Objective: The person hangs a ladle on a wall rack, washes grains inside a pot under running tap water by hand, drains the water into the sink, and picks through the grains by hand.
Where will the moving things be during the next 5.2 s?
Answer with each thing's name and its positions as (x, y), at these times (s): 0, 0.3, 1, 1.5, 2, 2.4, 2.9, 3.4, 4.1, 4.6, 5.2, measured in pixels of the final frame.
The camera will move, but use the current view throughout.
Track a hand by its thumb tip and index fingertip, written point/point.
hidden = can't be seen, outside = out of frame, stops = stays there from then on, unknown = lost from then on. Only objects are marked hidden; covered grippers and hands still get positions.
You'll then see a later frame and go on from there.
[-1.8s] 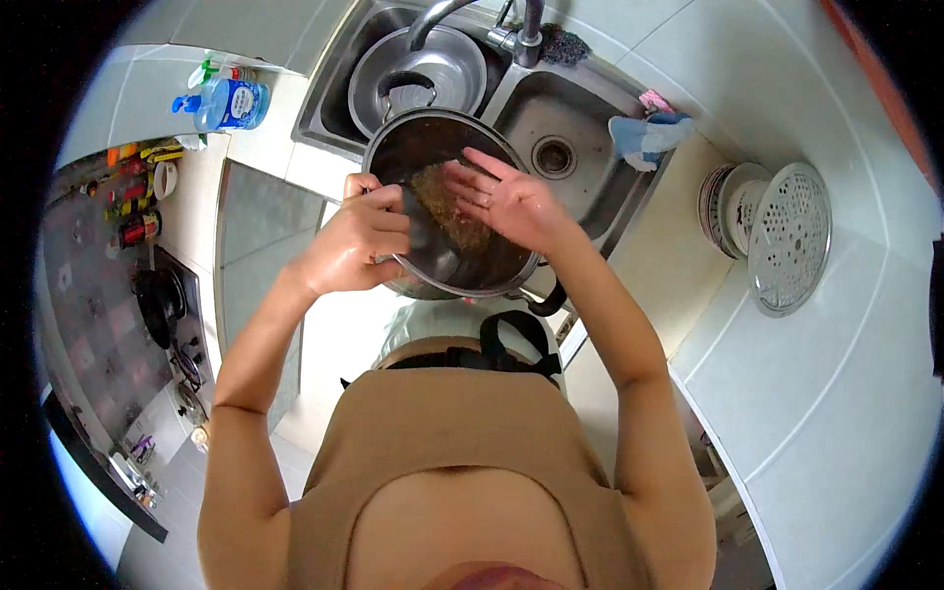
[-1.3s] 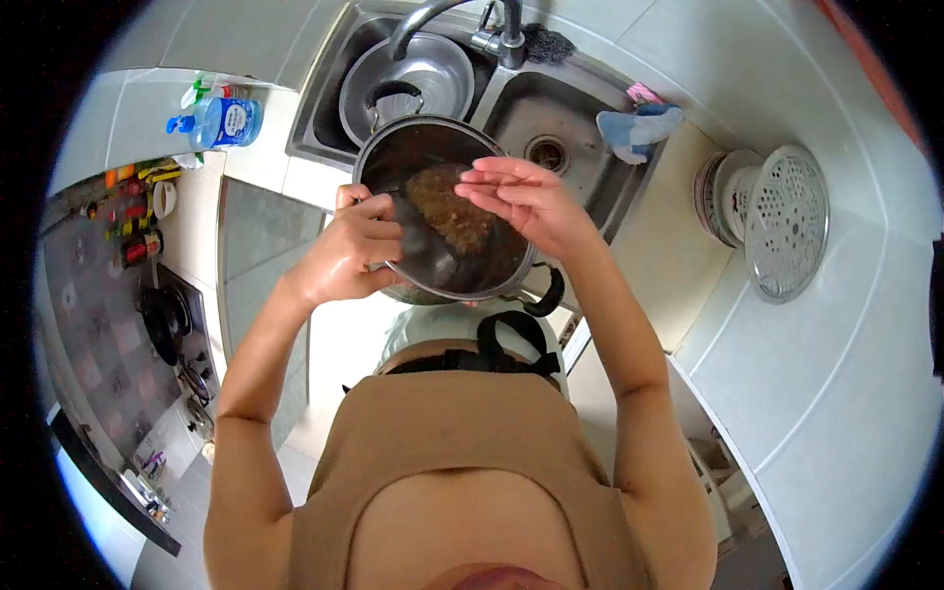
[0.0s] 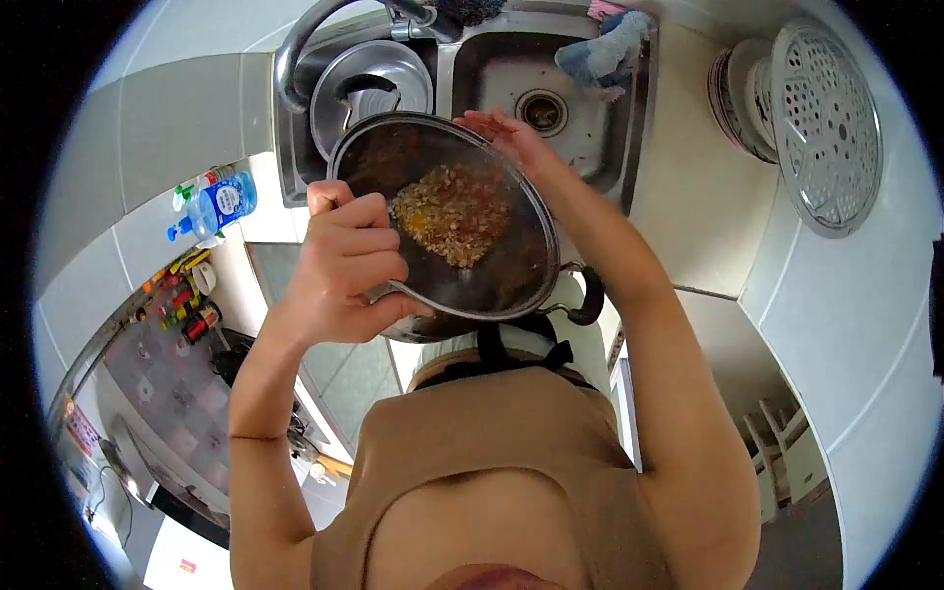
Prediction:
steel pot with black handles: (443, 218) (442, 225) (435, 212) (414, 207) (404, 209) (401, 221) (404, 227) (414, 235) (401, 249) stops
left hand: (414, 309)/(378, 285) (414, 313)/(377, 286) (387, 303)/(370, 286) (352, 303)/(349, 283) (342, 295)/(346, 290) (345, 313)/(352, 306) (355, 314)/(359, 308) (363, 316)/(363, 313) (360, 284)/(357, 281) (363, 276)/(355, 267) (364, 303)/(360, 296)
right hand: (495, 103)/(463, 115) (489, 115)/(469, 132) (508, 107)/(488, 116) (497, 97)/(476, 107) (456, 123)/(457, 111) (510, 96)/(502, 98) (367, 213)/(358, 200) (338, 263)/(322, 241) (402, 217)/(347, 233) (406, 224)/(351, 248) (428, 219)/(362, 225)

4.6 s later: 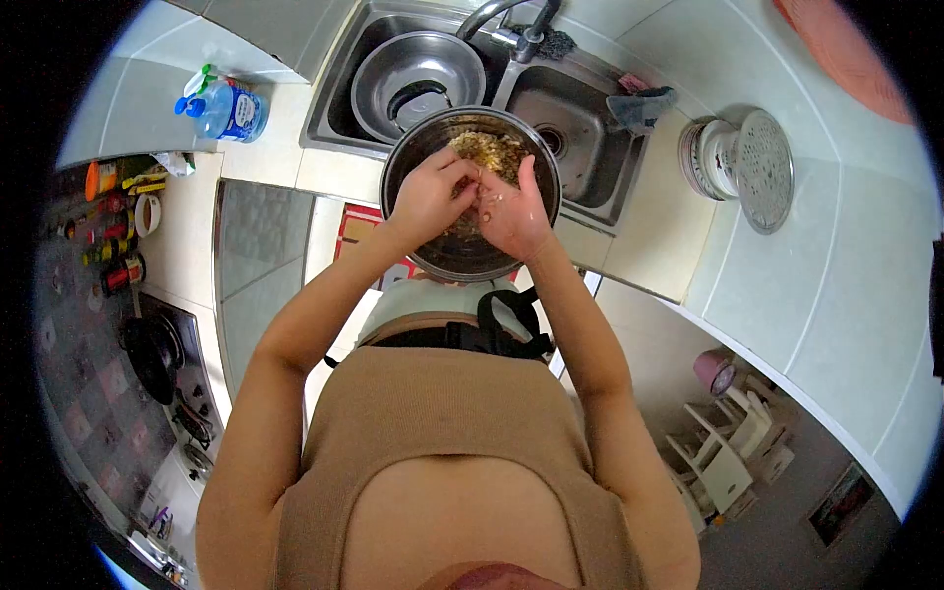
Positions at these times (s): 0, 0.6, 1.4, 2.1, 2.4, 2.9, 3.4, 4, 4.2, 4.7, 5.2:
steel pot with black handles: (470, 193) (470, 193) (470, 193) (470, 193) (470, 193) (470, 193) (470, 193) (470, 193) (469, 195) (462, 185) (368, 134)
left hand: (474, 186)/(472, 175) (476, 207)/(475, 199) (455, 180)/(460, 170) (468, 189)/(468, 179) (491, 186)/(491, 177) (471, 169)/(469, 159) (436, 190)/(434, 186) (432, 210)/(422, 201) (406, 209)/(377, 190) (412, 227)/(415, 227) (318, 188)/(325, 185)
right hand: (535, 156)/(462, 162) (557, 157)/(480, 147) (555, 155)/(480, 148) (557, 155)/(482, 143) (552, 154)/(475, 145) (558, 158)/(484, 149) (693, 160)/(644, 127) (575, 129)/(588, 120) (552, 166)/(558, 142) (553, 122)/(565, 102) (476, 16)/(504, 8)

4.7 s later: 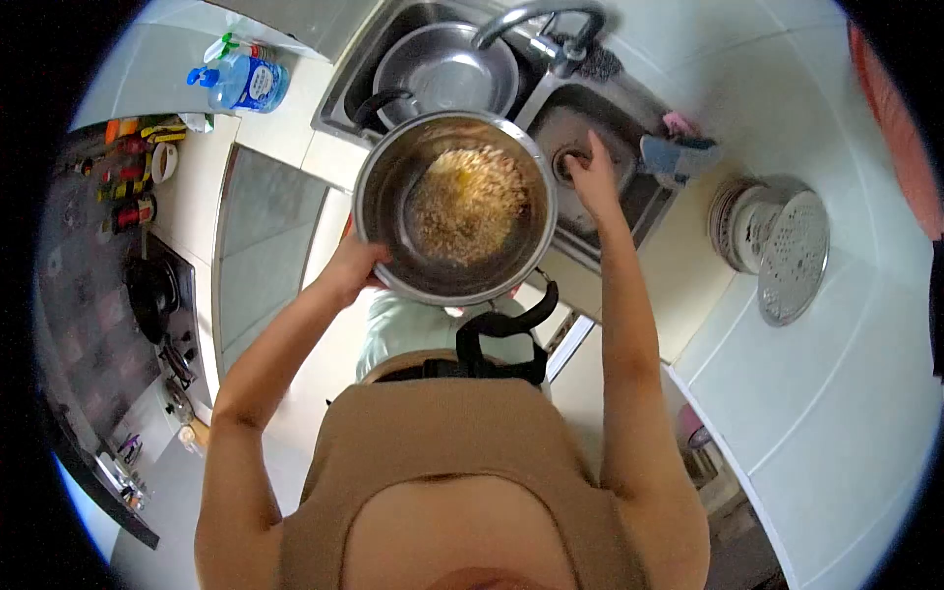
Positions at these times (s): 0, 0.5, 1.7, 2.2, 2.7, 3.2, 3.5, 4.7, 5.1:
steel pot with black handles: (454, 208) (361, 136) (361, 107) (411, 110) stops
left hand: (388, 249)/(394, 247) (298, 194)/(309, 189) (291, 145)/(306, 139) (345, 145)/(361, 140) (345, 141)/(358, 139) stops
right hand: (575, 151)/(594, 131) (514, 18)/(549, 12) (505, 62)/(521, 45) (471, 31)/(450, 29) (444, 122)/(451, 108) (433, 145)/(431, 129) (431, 142)/(431, 130) (402, 94)/(406, 90) (438, 132)/(440, 124)

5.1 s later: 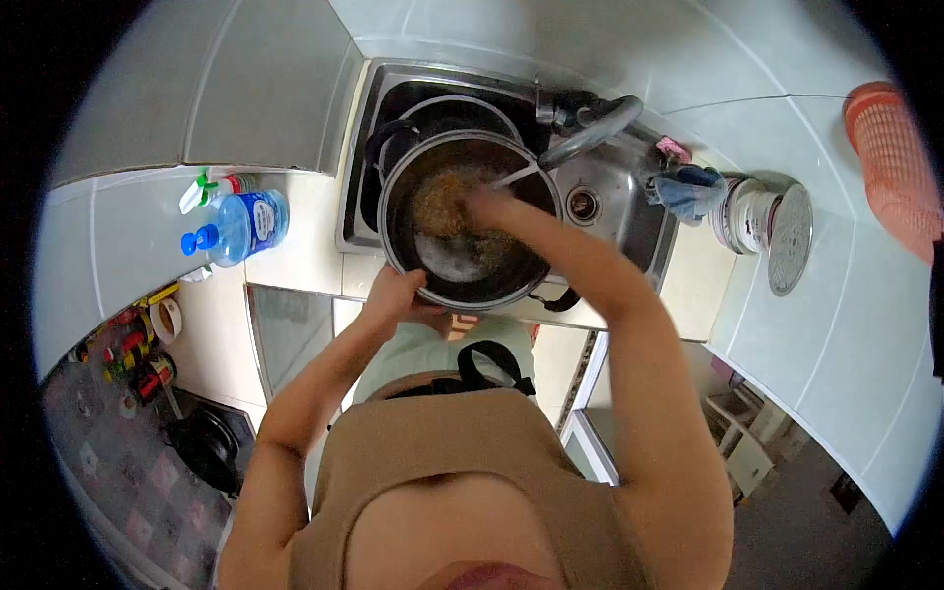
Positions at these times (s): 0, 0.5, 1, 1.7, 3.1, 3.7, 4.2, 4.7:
steel pot with black handles: (470, 218) (470, 220) (471, 217) (470, 219) (472, 211) (473, 232) (522, 262) (594, 283)
left hand: (424, 274)/(427, 264) (424, 273)/(429, 262) (425, 271)/(430, 261) (425, 275)/(427, 261) (426, 265)/(430, 262) (418, 285)/(420, 272) (458, 308)/(450, 279) (527, 353)/(561, 331)
right hand: (472, 223)/(467, 211) (457, 232)/(449, 214) (494, 191)/(486, 179) (508, 201)/(505, 197) (522, 100)/(523, 102) (527, 212)/(532, 198) (600, 248)/(599, 247) (651, 268)/(646, 262)

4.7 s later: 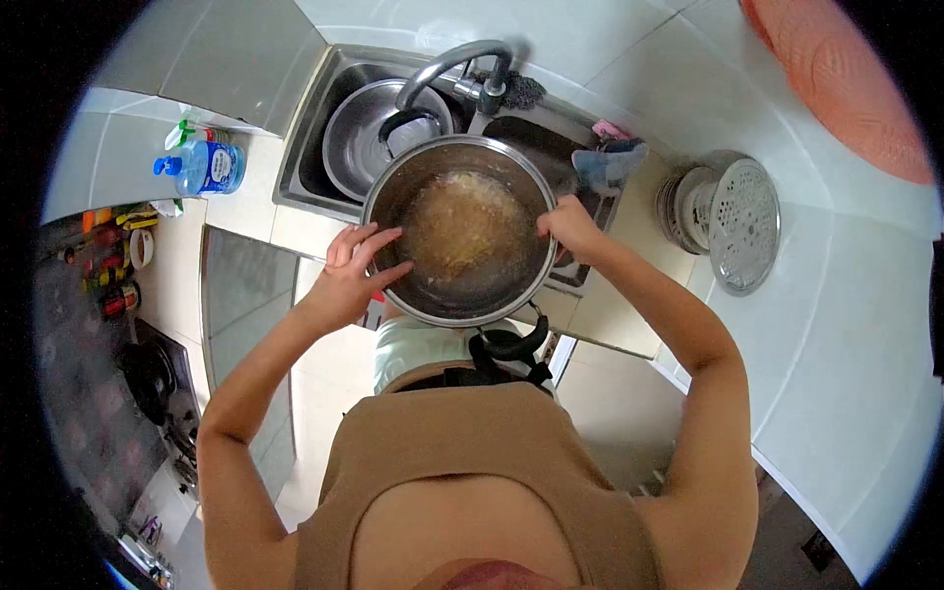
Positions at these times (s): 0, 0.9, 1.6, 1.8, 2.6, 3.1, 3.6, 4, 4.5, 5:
steel pot with black handles: (459, 230) (462, 255) (490, 252) (497, 252) (513, 245) (520, 243) (528, 240) stops
left hand: (373, 290)/(406, 270) (409, 316)/(422, 313) (427, 318)/(451, 310) (444, 319)/(458, 311) (464, 310)/(478, 300) (473, 307)/(489, 297) (483, 300)/(500, 291) (486, 295)/(504, 287) stops
right hand: (542, 229)/(540, 225) (510, 237)/(509, 234) (535, 172)/(508, 175) (530, 170)/(507, 171) (529, 172)/(510, 179) (527, 172)/(512, 182) (526, 174)/(517, 186) (519, 179)/(510, 179) (526, 178)/(511, 182) (525, 183)/(511, 187)

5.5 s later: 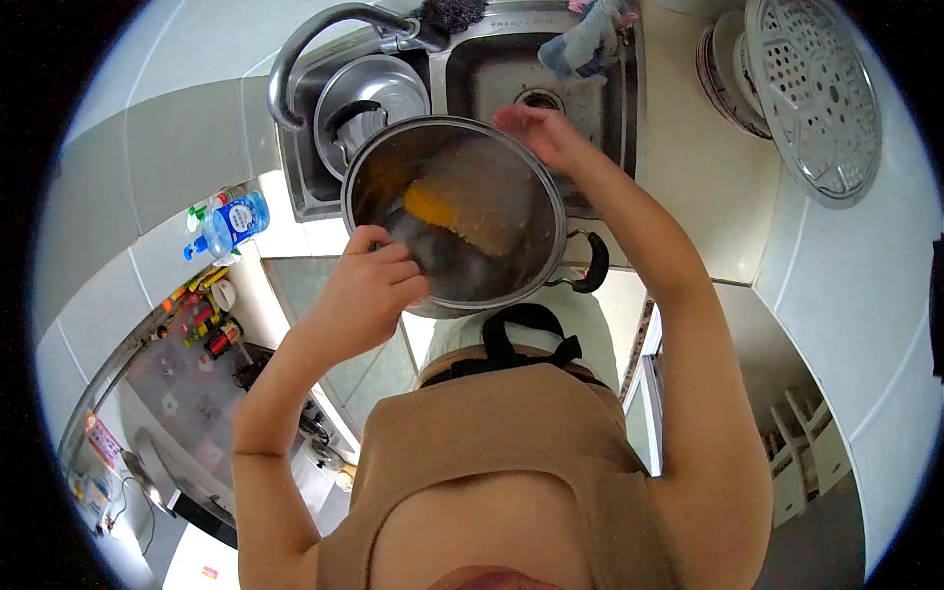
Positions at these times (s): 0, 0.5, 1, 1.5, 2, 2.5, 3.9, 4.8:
steel pot with black handles: (454, 214) (433, 230) (423, 238) (418, 241) (418, 243) (420, 247) (433, 234) (442, 224)
left hand: (403, 300)/(415, 294) (386, 316)/(391, 318) (387, 323)/(389, 325) (387, 322)/(387, 329) (390, 324)/(391, 330) (391, 329)/(394, 334) (400, 320)/(403, 323) (383, 311)/(402, 303)
right hand: (519, 105)/(501, 109) (530, 104)/(502, 95) (468, 146)/(439, 134) (427, 205)/(434, 218) (420, 228)/(409, 228) (450, 245)/(431, 242) (471, 222)/(467, 215) (509, 113)/(493, 114)

